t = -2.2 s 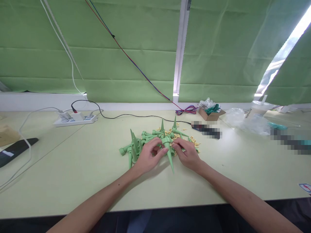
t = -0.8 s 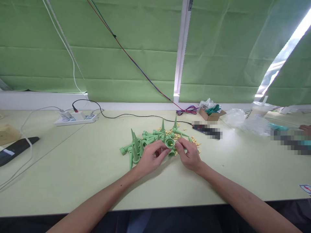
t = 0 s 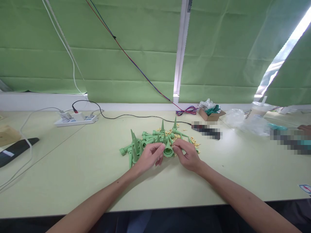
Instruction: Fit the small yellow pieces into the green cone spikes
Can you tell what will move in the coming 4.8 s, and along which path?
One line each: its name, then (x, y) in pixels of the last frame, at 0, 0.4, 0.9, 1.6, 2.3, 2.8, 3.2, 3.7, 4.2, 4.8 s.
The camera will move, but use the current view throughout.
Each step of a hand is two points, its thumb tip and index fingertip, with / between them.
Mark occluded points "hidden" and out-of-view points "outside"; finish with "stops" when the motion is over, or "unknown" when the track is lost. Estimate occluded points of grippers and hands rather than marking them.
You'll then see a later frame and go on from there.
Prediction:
left hand: (165, 145)/(163, 158) (169, 150)/(168, 151) (171, 155)/(169, 146) (167, 152)/(168, 146) (163, 143)/(163, 154) (168, 148)/(163, 154) (170, 155)/(167, 150) (171, 156)/(171, 151) (169, 150)/(168, 151) (168, 147)/(162, 158)
right hand: (174, 146)/(175, 153) (175, 145)/(178, 153) (176, 143)/(182, 152) (175, 143)/(181, 152) (175, 144)/(172, 148) (173, 145)/(172, 149) (174, 145)/(178, 153) (176, 145)/(181, 155) (177, 144)/(178, 152) (174, 145)/(174, 151)

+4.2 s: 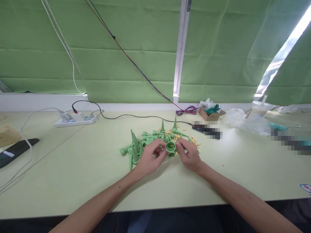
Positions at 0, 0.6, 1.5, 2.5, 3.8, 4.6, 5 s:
left hand: (169, 150)/(168, 151) (168, 147)/(162, 158) (171, 154)/(168, 153) (166, 149)/(169, 142) (171, 151)/(164, 154) (171, 155)/(170, 146) (170, 152)/(167, 150)

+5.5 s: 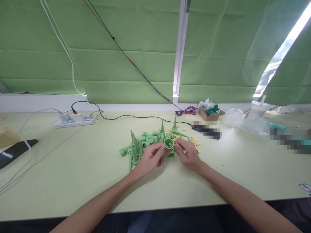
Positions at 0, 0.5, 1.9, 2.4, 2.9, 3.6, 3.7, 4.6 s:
green cone spike: (169, 144) (165, 149) (167, 146) (167, 145) (167, 146) (170, 148) (171, 149) (170, 153)
left hand: (167, 145)/(168, 155) (162, 140)/(167, 158) (171, 156)/(165, 157) (171, 155)/(166, 153) (170, 155)/(169, 153) (165, 148)/(163, 147) (166, 147)/(164, 151) (171, 152)/(164, 155)

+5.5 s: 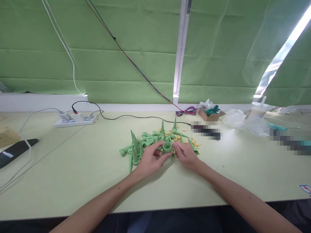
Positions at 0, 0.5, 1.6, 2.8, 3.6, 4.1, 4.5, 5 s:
green cone spike: (168, 150) (168, 143) (168, 150) (167, 145) (168, 150) (170, 153) (169, 150) (169, 149)
left hand: (171, 154)/(169, 147) (170, 151)/(164, 148) (167, 147)/(163, 157) (166, 152)/(168, 151) (167, 146)/(164, 157) (171, 152)/(166, 156) stops

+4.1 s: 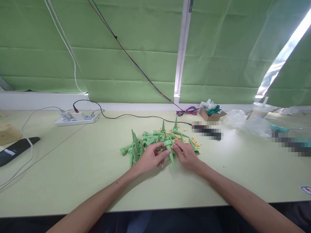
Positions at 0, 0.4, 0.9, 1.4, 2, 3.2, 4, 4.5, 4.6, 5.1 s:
small yellow piece: (172, 147) (172, 148) (172, 148) (171, 150) hidden (171, 155) (175, 149) hidden hidden hidden
left hand: (171, 151)/(166, 155) (171, 151)/(165, 153) (171, 151)/(165, 153) (171, 150)/(171, 140) (173, 155)/(175, 143) (172, 154)/(175, 143) (171, 160)/(174, 145) (173, 158)/(167, 164) (172, 160)/(168, 164) (171, 157)/(167, 158)
right hand: (174, 145)/(178, 153) (173, 145)/(178, 154) (173, 144)/(177, 154) (173, 147)/(179, 156) (172, 150)/(181, 158) (171, 150)/(180, 159) (178, 142)/(182, 158) (180, 137)/(184, 149) (180, 136)/(184, 148) (177, 139)/(182, 150)

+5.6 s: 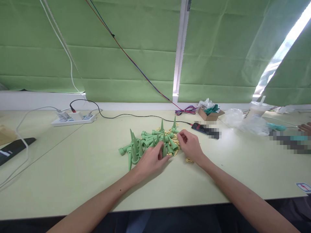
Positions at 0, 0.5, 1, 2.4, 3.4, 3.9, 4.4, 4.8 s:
small yellow piece: hidden hidden hidden (176, 138) (169, 147) (169, 145) (171, 144) (172, 138)
left hand: (171, 155)/(164, 154) (172, 165)/(167, 170) (173, 168)/(166, 172) (172, 164)/(166, 170) (167, 154)/(170, 151) (164, 149)/(167, 150) (165, 150)/(165, 150) (168, 152)/(165, 152)
right hand: (179, 135)/(179, 139) (178, 141)/(176, 142) (178, 141)/(172, 141) (178, 136)/(175, 137) (170, 146)/(174, 149) (170, 146)/(168, 145) (172, 145)/(171, 146) (175, 140)/(172, 140)

